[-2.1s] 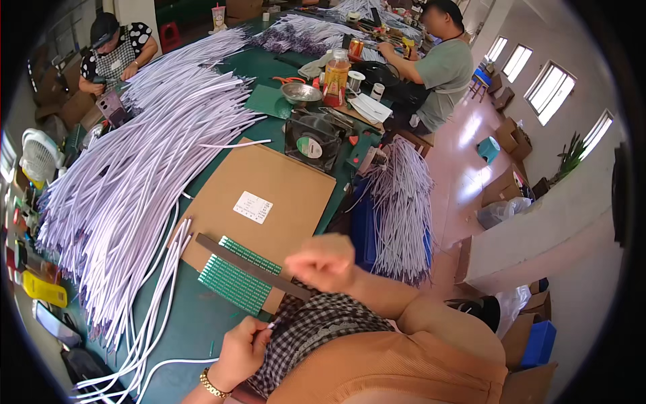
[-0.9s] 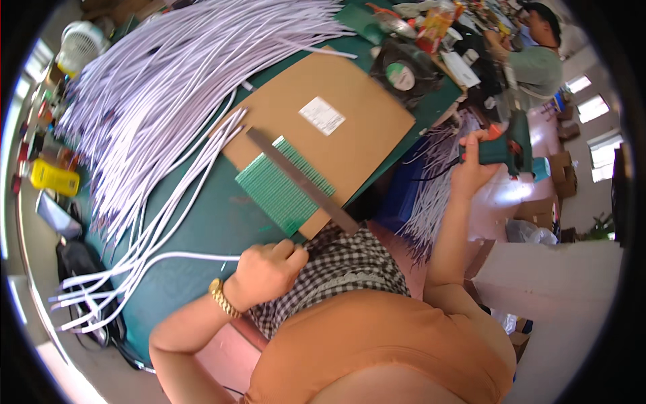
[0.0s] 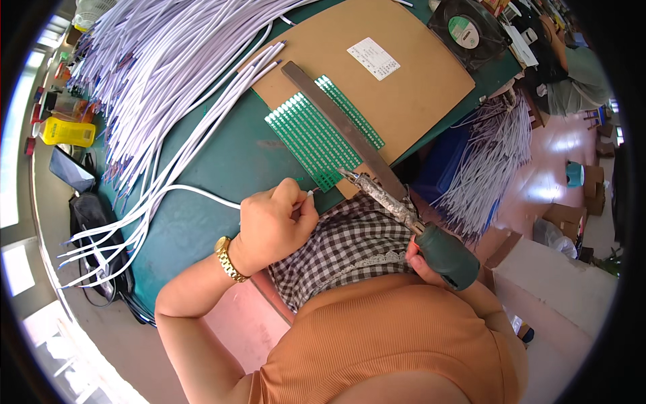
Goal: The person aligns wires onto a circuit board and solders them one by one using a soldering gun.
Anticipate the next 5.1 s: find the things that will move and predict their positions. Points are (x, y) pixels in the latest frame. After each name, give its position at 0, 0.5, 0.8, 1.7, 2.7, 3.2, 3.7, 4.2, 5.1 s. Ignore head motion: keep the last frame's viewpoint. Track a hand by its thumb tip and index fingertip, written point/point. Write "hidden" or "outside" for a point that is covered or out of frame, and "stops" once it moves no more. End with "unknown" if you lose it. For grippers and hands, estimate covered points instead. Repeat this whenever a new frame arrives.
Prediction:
green soldering gun: (428, 238) (424, 238) (421, 235) (422, 234) (411, 245) (410, 245) (416, 246) (438, 214) (446, 177)
white cable: (178, 186) (179, 185) (181, 187) (182, 188) (186, 186) (183, 188) (182, 189) (171, 189) (194, 198)
left hand: (307, 198)/(298, 204) (308, 197)/(295, 205) (311, 198)/(299, 206) (313, 200)/(304, 208) (312, 200)/(302, 206) (311, 198)/(302, 204) (311, 198)/(302, 204) (314, 198)/(303, 202) (257, 50)/(247, 52)
right hand: (411, 254)/(413, 250) (409, 256)/(411, 251) (406, 255)/(407, 251) (412, 259)/(409, 257) (402, 264)/(406, 242) (402, 260)/(406, 247) (403, 258)/(403, 252) (412, 241)/(411, 229) (421, 215)/(423, 191)

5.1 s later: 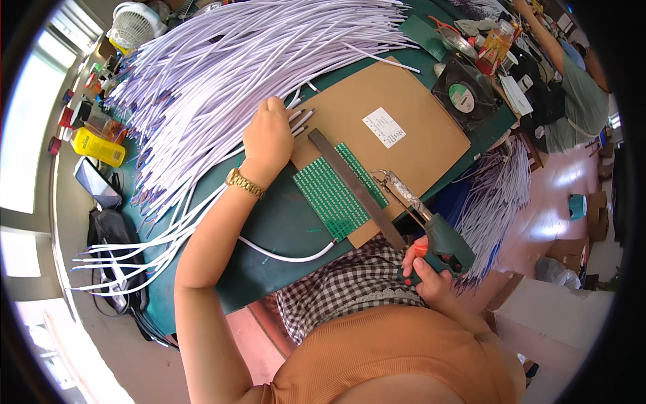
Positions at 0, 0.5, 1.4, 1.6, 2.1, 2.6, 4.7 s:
green soldering gun: (437, 228) (414, 195) (409, 211) (409, 214) (406, 212) (407, 237) (406, 283)
white cable: (207, 202) (222, 234) (223, 256) (224, 256) (206, 259) stops
left hand: (288, 113)/(279, 112) (338, 252)/(337, 256) (335, 243)/(335, 257) (337, 243)/(332, 253) (312, 217)/(305, 223) (317, 231)/(311, 232) (325, 236)/(316, 235)
right hand: (418, 260)/(421, 240) (383, 251)/(390, 213) (354, 249)/(373, 227) (355, 252)/(371, 231) (368, 255)/(375, 236) (384, 274)/(385, 272) (393, 298)/(398, 284)

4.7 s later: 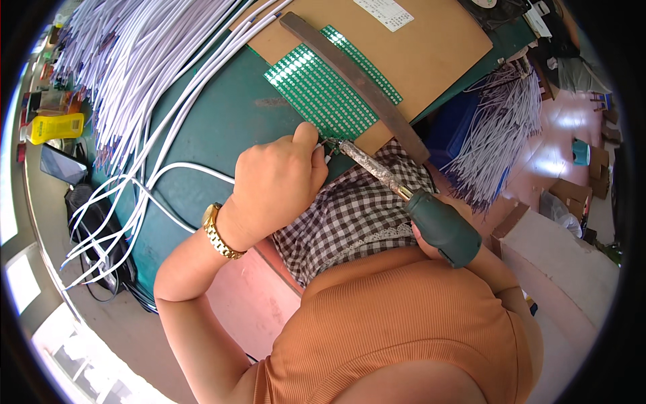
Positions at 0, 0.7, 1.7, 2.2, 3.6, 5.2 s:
green soldering gun: (424, 209) (432, 203) (432, 199) (431, 196) (441, 163) (431, 117)
left hand: (316, 151)/(303, 151) (317, 150)/(304, 153) (316, 151)/(302, 154) (314, 151)/(303, 151) (253, 97)/(240, 86) (332, 194)/(333, 191)
right hand: (410, 227)/(415, 210) (420, 225)/(421, 211) (423, 218)/(421, 214) (419, 220)/(420, 216) (424, 191)/(420, 170) (354, 188)/(370, 143)

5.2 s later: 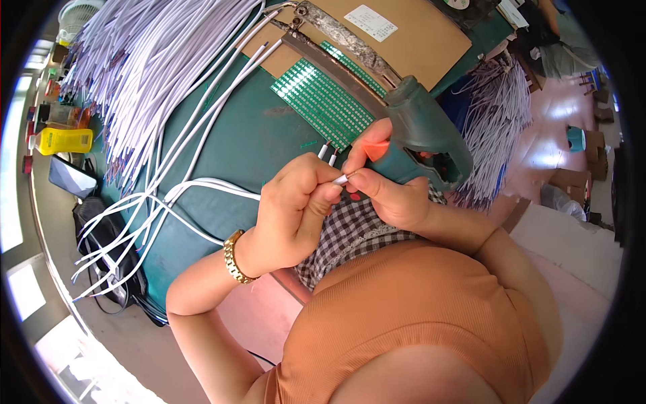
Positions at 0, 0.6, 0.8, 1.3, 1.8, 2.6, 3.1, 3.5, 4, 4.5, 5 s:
green soldering gun: (414, 109) (406, 138) (415, 152) (424, 190) (419, 191) (441, 181) (441, 164) (455, 148) (458, 143) (447, 135) (409, 101)
white cable: (202, 180) (193, 149) (193, 150) (195, 150) (193, 150) (194, 150) (189, 148) stops
white cable: hidden hidden hidden hidden hidden hidden hidden hidden (163, 145) (169, 211) (170, 228)
left hand: (334, 187)/(335, 184) (307, 149)/(297, 151) (305, 147)/(293, 151) (309, 149)/(298, 151) (310, 148)/(299, 150) (314, 150)/(304, 150) (312, 149)/(300, 152) (300, 147)/(295, 139) (240, 31)/(238, 23) (298, 130)/(298, 152) (336, 193)/(331, 186)
right hand: (354, 178)/(364, 138) (386, 195)/(382, 153) (397, 203)/(389, 163) (411, 211)/(409, 203) (407, 210)/(405, 203) (419, 214)/(419, 200) (419, 201)/(415, 177) (430, 186)/(430, 160) (438, 182)/(438, 156) (427, 186)/(423, 149) (368, 173)/(371, 124)

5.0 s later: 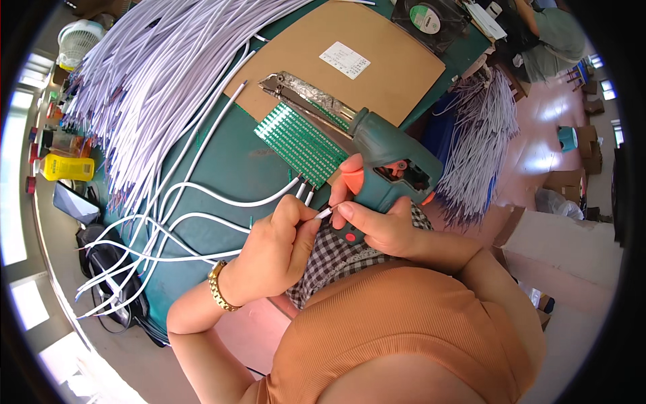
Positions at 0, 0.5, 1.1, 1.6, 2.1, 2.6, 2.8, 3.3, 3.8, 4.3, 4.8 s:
green soldering gun: (378, 138) (366, 137) (369, 179) (397, 195) (389, 208) (388, 210) (391, 211) (404, 200) (402, 192) (400, 187) (353, 121)
white cable: (191, 170) (191, 170) (191, 170) (191, 170) (191, 170) (191, 170) (191, 170) (191, 170) (191, 170) (167, 172) (171, 214)
left hand: (315, 225)/(310, 220) (321, 231)/(312, 224) (278, 179)/(271, 180) (286, 176)/(277, 178) (288, 179)/(277, 181) (289, 180)/(278, 180) (289, 180)/(277, 180) (288, 179)/(278, 181) (282, 182)/(271, 181) (230, 94)/(224, 93) (291, 198)/(279, 199)
right hand: (342, 207)/(343, 163) (336, 214)/(334, 166) (351, 228)/(345, 204) (382, 233)/(376, 214) (381, 235)/(381, 228) (375, 237)/(377, 231) (378, 235)/(381, 231) (390, 230)/(382, 209) (391, 222)/(383, 204) (388, 220)/(386, 210) (325, 192)/(330, 147)

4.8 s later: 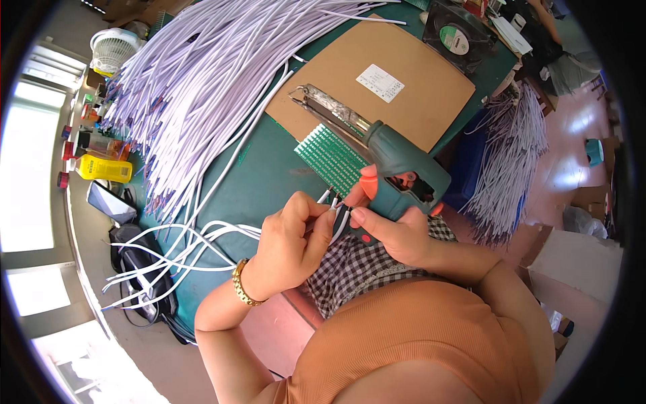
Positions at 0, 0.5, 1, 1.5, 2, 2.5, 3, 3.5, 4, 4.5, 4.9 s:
green soldering gun: (389, 146) (390, 142) (389, 141) (411, 177) (419, 197) (432, 209) (435, 208) (420, 221) (413, 226) (417, 229) (427, 223)
white cable: (218, 223) (214, 225) (221, 228) (217, 214) (216, 213) (218, 210) stops
left hand: (330, 215)/(318, 216) (335, 217)/(327, 220) (310, 193)/(303, 194) (311, 181)/(304, 179) (311, 191)/(304, 192) (313, 194)/(307, 190) stops
right hand: (360, 212)/(367, 170) (352, 205)/(362, 163) (361, 199)/(367, 158) (390, 227)/(391, 193) (398, 240)/(395, 210) (410, 249)/(407, 214) (414, 247)/(410, 221) (409, 250)/(406, 243) (403, 250)/(404, 246) (404, 251)/(404, 248) (410, 247)/(408, 239)

